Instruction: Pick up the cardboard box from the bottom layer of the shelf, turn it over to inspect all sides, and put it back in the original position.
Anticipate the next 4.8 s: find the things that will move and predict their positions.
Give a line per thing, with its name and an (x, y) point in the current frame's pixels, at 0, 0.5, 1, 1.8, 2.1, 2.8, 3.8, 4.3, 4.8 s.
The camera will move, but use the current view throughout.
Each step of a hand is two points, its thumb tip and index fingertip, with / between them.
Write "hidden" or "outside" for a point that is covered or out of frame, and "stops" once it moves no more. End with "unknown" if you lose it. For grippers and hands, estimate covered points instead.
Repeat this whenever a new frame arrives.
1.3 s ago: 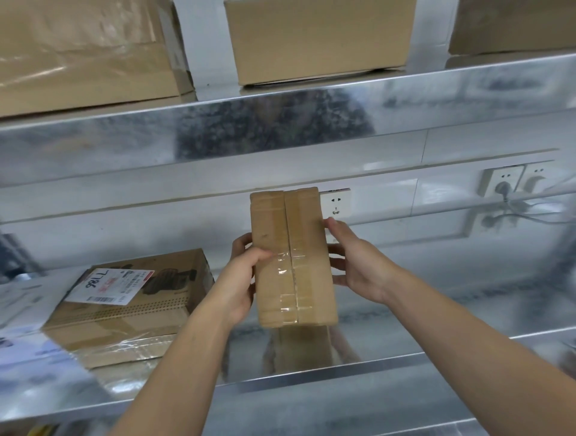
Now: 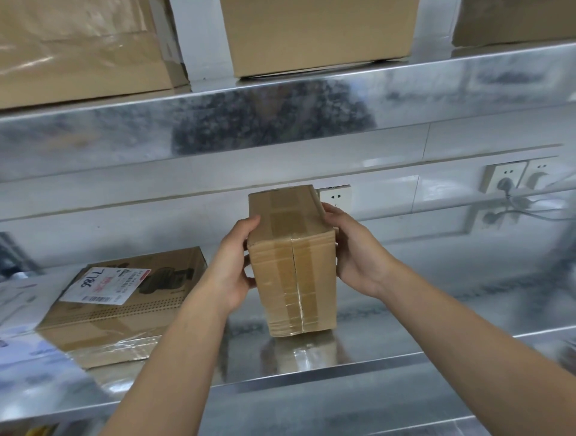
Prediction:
small taped cardboard box with white label: (292, 261) (296, 265) (291, 268) (291, 267) (289, 267) (290, 267) (300, 258) (292, 267) (295, 272)
left hand: (259, 217)/(276, 226) (272, 223)/(277, 228) (266, 236)/(271, 232) (267, 239)/(270, 232) (265, 240)/(269, 232) (245, 227)/(268, 238) (244, 266)/(251, 262) (238, 249)/(248, 245) (234, 246)/(258, 252)
right hand: (319, 215)/(308, 207) (307, 221)/(311, 209) (301, 231)/(305, 209) (300, 233)/(305, 207) (298, 236)/(305, 208) (302, 227)/(309, 206) (354, 246)/(345, 228) (342, 251)/(326, 256) (348, 246)/(327, 264)

